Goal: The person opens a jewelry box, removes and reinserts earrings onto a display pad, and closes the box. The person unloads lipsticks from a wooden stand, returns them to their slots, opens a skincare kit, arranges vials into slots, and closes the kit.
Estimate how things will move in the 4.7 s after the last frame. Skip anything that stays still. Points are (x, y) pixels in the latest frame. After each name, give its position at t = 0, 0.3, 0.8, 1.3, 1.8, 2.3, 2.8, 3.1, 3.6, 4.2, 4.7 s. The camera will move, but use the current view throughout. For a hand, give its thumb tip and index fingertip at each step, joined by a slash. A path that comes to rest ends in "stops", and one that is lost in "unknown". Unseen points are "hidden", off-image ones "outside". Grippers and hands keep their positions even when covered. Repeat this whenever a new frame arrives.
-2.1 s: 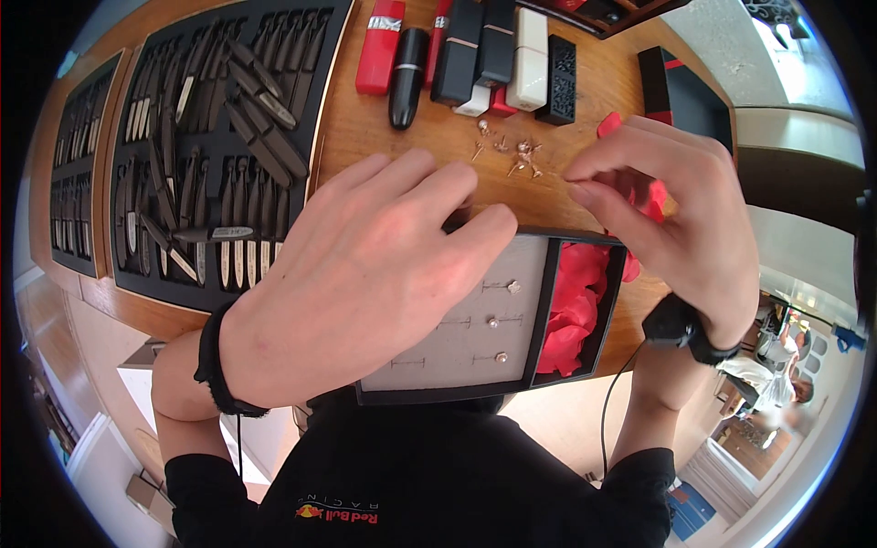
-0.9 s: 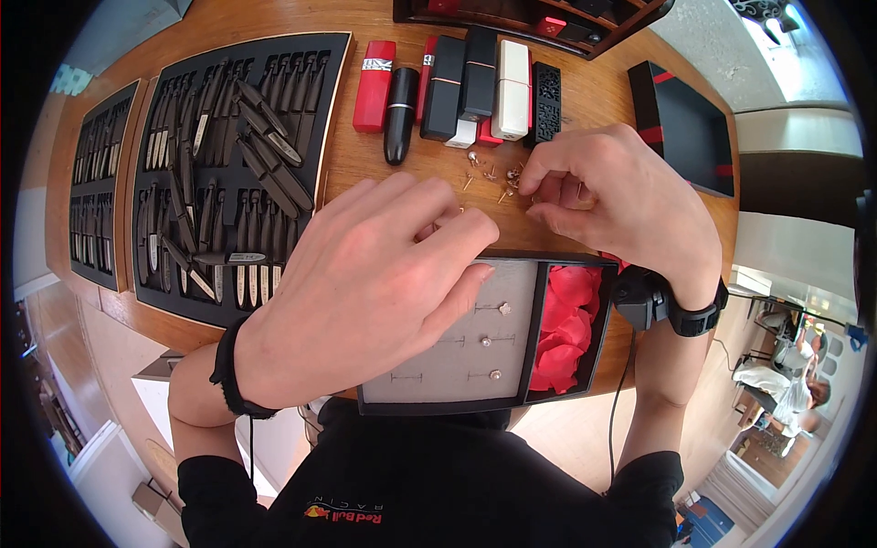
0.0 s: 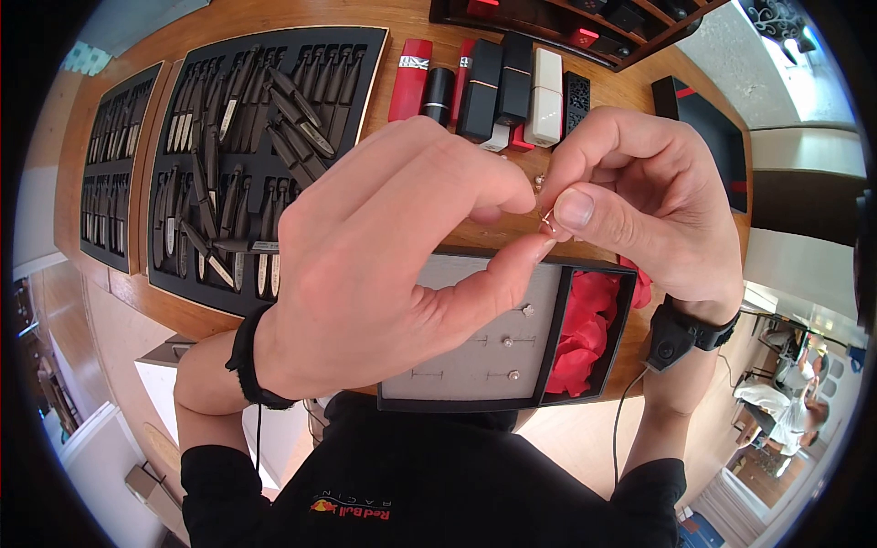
gold fishtail stud earring: (548, 221) (543, 220) (530, 220) (534, 214) (535, 218) (539, 220) (538, 229) (536, 224) (541, 227) (541, 265) (553, 297)
left hand: (511, 242)/(515, 203) (505, 236)/(510, 203) (496, 234)/(508, 202) (491, 230)/(507, 199) (490, 233)/(509, 208) (496, 233)/(507, 208) (495, 238)/(507, 211) (497, 240)/(505, 214) (494, 236)/(515, 208) (503, 267)/(522, 256) (512, 297)/(533, 288)
right hand: (556, 205)/(549, 190) (557, 220)/(553, 193) (538, 228)/(537, 206) (544, 230)/(545, 208) (539, 231)/(539, 215) (548, 218)/(544, 208) (543, 217)/(540, 209) (543, 216)/(540, 208) (542, 222)/(541, 211) (544, 284)/(545, 258) (555, 304)/(564, 283)

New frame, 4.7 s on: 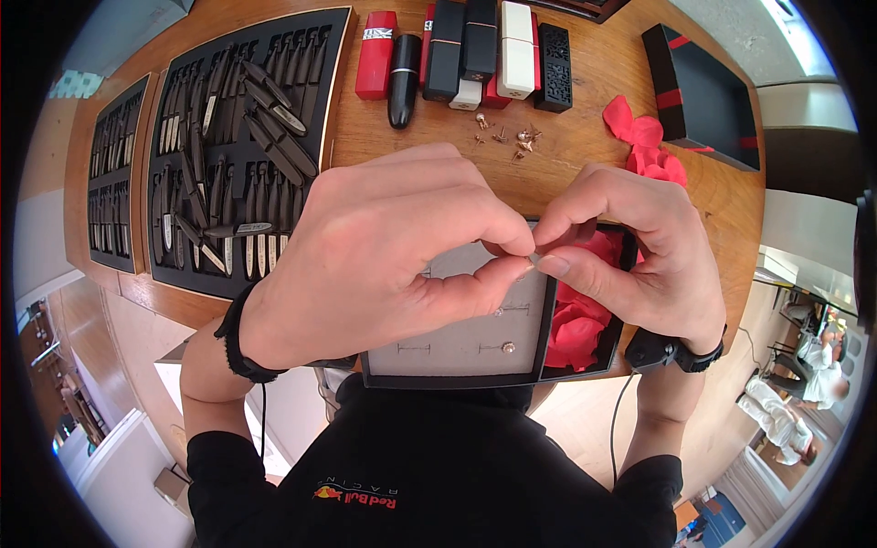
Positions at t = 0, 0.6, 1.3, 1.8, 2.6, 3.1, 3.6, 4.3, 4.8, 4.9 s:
gold fishtail stud earring: (534, 258) hidden hidden hidden hidden (447, 317) hidden hidden hidden hidden
left hand: (490, 261)/(507, 247) (440, 284)/(456, 275) (407, 331)/(418, 320) (421, 330)/(430, 315) (409, 332)/(420, 317) (424, 334)/(425, 316) (419, 331)/(427, 321) (425, 318)/(428, 303) (423, 312)/(423, 303) (422, 310)/(422, 305)

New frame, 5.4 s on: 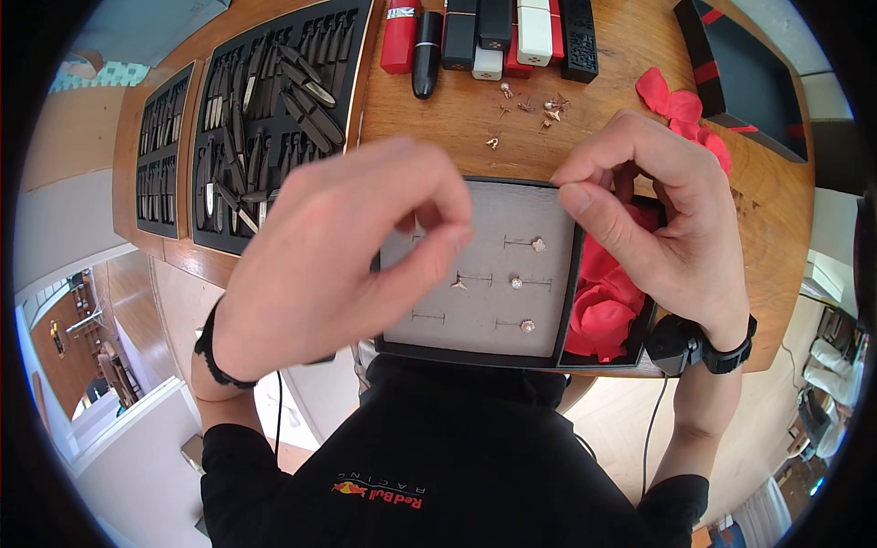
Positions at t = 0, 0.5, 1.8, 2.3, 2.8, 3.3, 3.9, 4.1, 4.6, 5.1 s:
gold stud earring with small pearl: (492, 142) hidden (573, 206) (574, 213) (574, 220) (565, 230) (560, 237) (556, 226) (550, 220) (456, 247)
left hand: (449, 240)/(443, 231) (471, 138)/(471, 128) (542, 246)/(549, 212) (545, 236)/(540, 218) (546, 245)/(547, 209) (535, 250)/(550, 212) (526, 248)/(546, 218) (519, 239)/(543, 215) (507, 227)/(528, 204) (427, 263)/(437, 241)
right hand: (566, 204)/(573, 186) (574, 179)/(579, 166) (569, 230)/(578, 191) (568, 245)/(569, 211) (569, 248)/(575, 207) (563, 245)/(568, 208) (553, 252)/(572, 222) (558, 244)/(570, 218) (564, 238)/(571, 224) (565, 226)/(574, 212)

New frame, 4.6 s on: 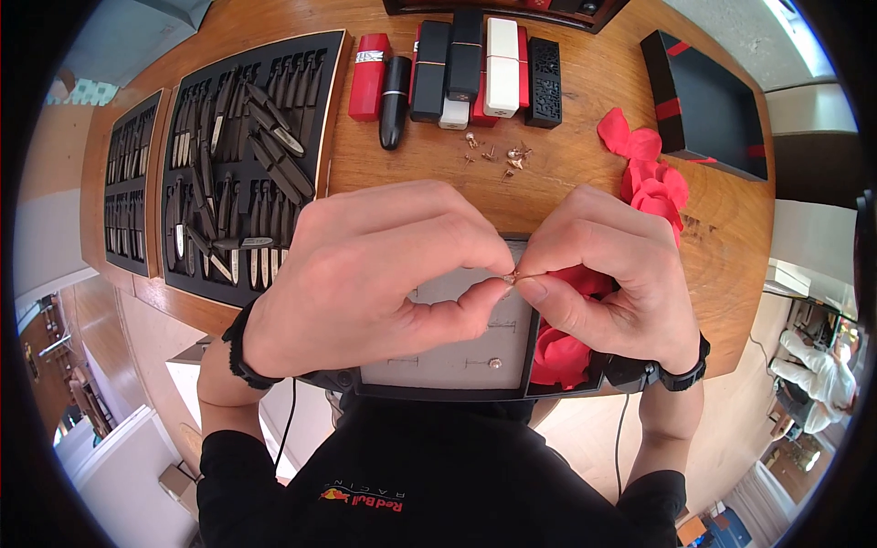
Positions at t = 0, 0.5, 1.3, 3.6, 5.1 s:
gold stud earring with small pearl: (511, 278) (426, 304) (415, 296) hidden (419, 306)
left hand: (471, 280)/(491, 264) (398, 314)/(408, 298) (389, 305)/(396, 285) (395, 302)/(398, 287) (461, 175)/(454, 171)
right hand: (523, 289)/(530, 278) (524, 279)/(533, 267) (517, 287)/(531, 268) (516, 286)/(531, 271) (535, 264)/(522, 233)

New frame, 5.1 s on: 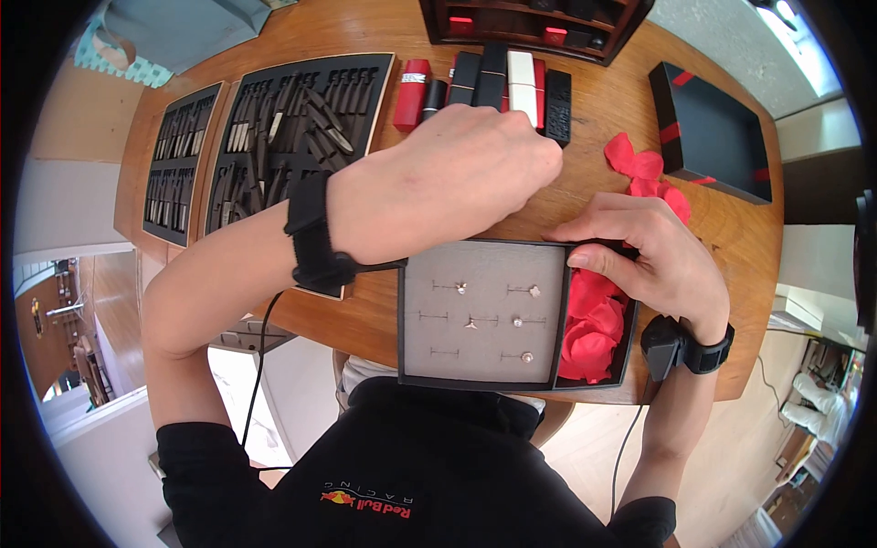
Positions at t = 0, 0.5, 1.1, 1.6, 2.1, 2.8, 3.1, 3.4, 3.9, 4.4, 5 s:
left hand: (508, 186)/(502, 182) (460, 250)/(469, 244) (446, 311)/(460, 299) (491, 339)/(519, 332) (518, 333)/(538, 322) (498, 324)/(517, 316) (510, 325)/(529, 320) (506, 324)/(526, 319) (506, 325)/(520, 316) (506, 341)/(532, 318) (501, 323)/(523, 310)
right hand: (569, 264)/(559, 238) (585, 265)/(577, 238) (577, 266)/(573, 237) stops

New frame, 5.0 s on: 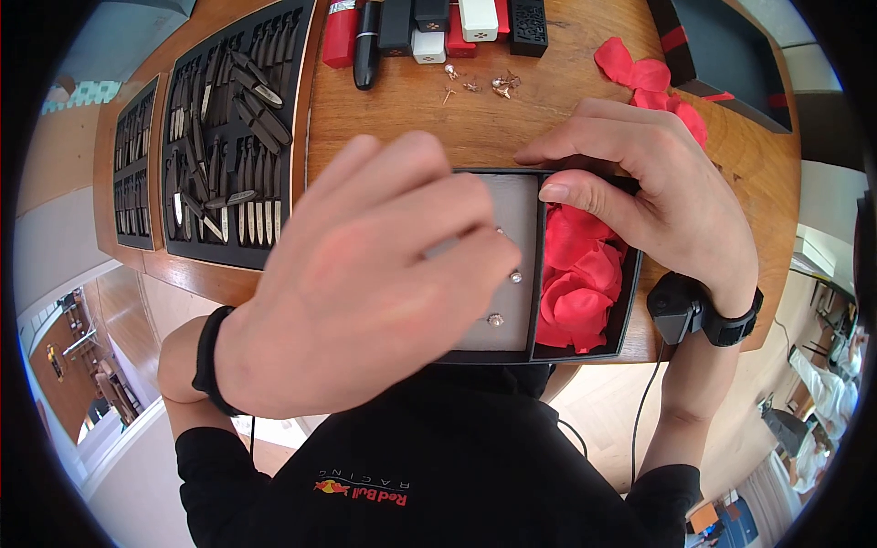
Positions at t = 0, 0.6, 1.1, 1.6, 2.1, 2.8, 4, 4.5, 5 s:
gold stud earring with small pearl: (449, 93) (449, 93) (449, 93) hidden hidden (407, 192) (401, 257) (374, 224) (369, 240)
left hand: (457, 282)/(478, 265) (437, 290)/(452, 273) (429, 282)/(446, 259) (427, 89)/(433, 73) (421, 94)/(415, 87) (378, 209)/(382, 192) (386, 268)/(375, 246) (348, 253)/(350, 239) (344, 255)/(353, 233)

